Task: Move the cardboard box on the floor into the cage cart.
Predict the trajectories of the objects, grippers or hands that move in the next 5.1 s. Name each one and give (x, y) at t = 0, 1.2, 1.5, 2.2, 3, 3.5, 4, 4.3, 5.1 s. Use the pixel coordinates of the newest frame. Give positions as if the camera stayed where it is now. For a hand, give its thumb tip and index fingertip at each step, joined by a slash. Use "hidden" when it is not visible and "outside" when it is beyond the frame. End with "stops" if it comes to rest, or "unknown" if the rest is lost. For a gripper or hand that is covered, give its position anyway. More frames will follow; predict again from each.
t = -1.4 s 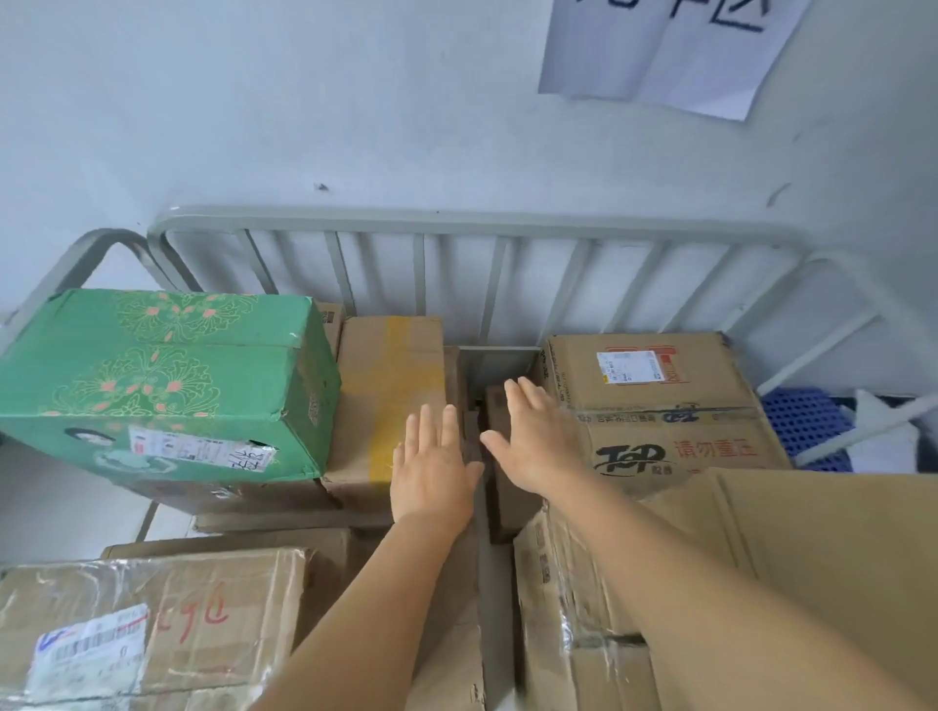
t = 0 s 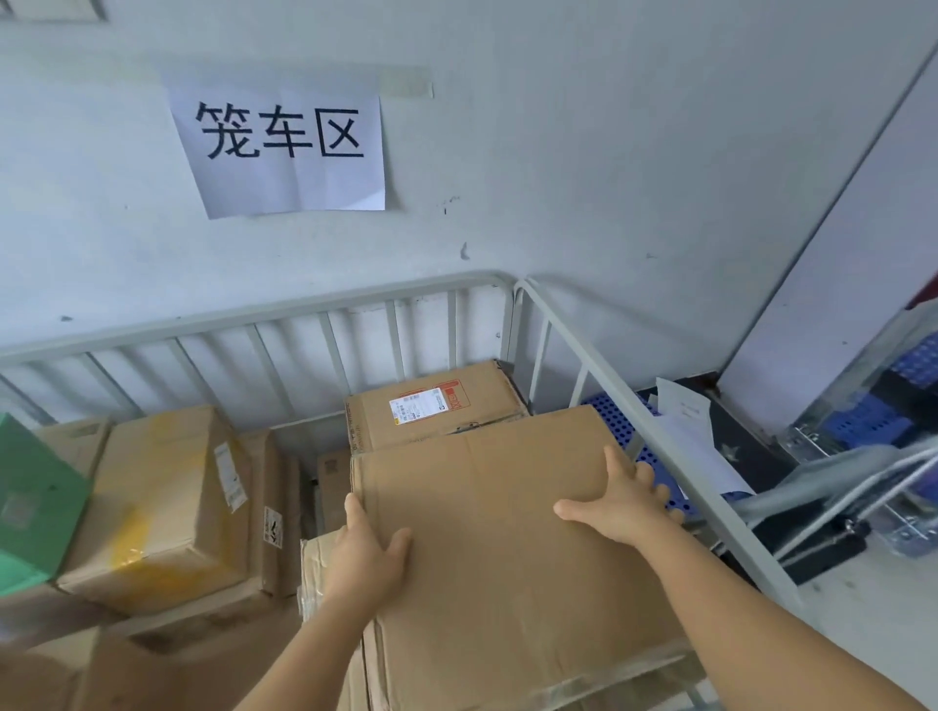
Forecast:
plain brown cardboard box: (513, 557) (447, 400) (444, 402) (449, 394) (410, 418) stops
green patterned box: (32, 506) (32, 506) (32, 506) (32, 506) (32, 506) (32, 506) (32, 506) (63, 505) (208, 468)
left hand: (403, 528)/(351, 490) (385, 379)/(338, 356) (388, 386)/(353, 365) (402, 424)/(366, 398) (49, 582)/outside outside outside outside outside
right hand: (555, 505)/(615, 441) (479, 370)/(512, 335) (476, 372)/(509, 340) (468, 396)/(496, 362) (137, 542)/(183, 468) outside outside outside/(3, 470) (66, 490)/(136, 470)

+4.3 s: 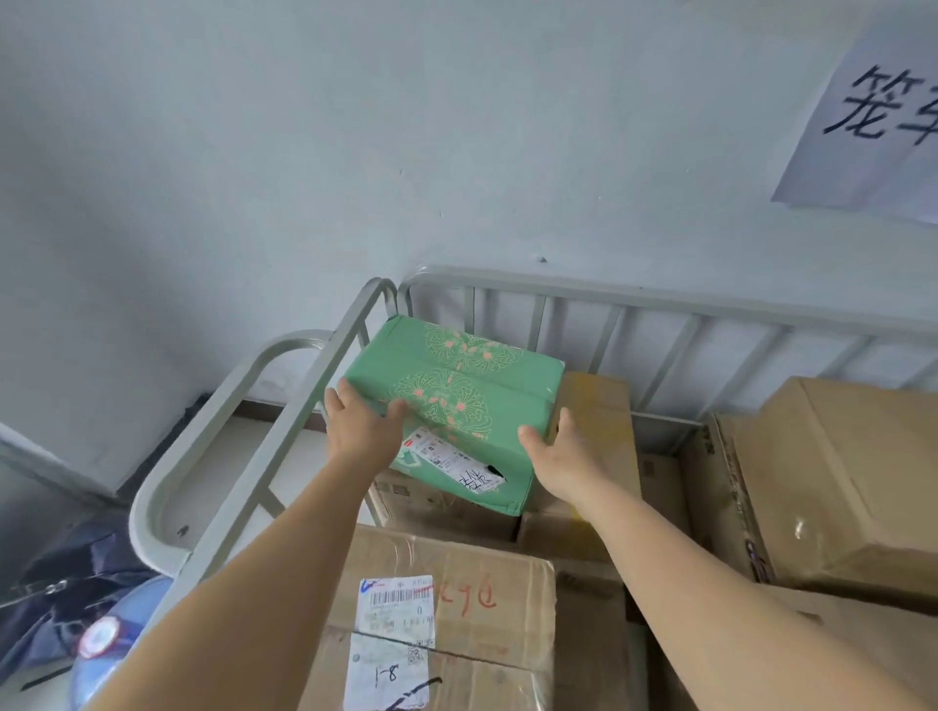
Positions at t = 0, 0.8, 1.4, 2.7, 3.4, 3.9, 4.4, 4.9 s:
green patterned box: (451, 410) (594, 439) (792, 579) (627, 683) (604, 702) (592, 679) (627, 696) (604, 710)
left hand: (399, 397)/(338, 379) (561, 420)/(504, 396) (795, 566)/(723, 507) (632, 608)/(615, 547) (599, 626)/(598, 566) (590, 658)/(596, 596) (636, 643)/(626, 569) (508, 576)/(478, 509)
right hand: (525, 421)/(563, 405) (727, 483)/(742, 476) outside outside outside outside (673, 679)/(689, 697) (569, 589)/(585, 578)

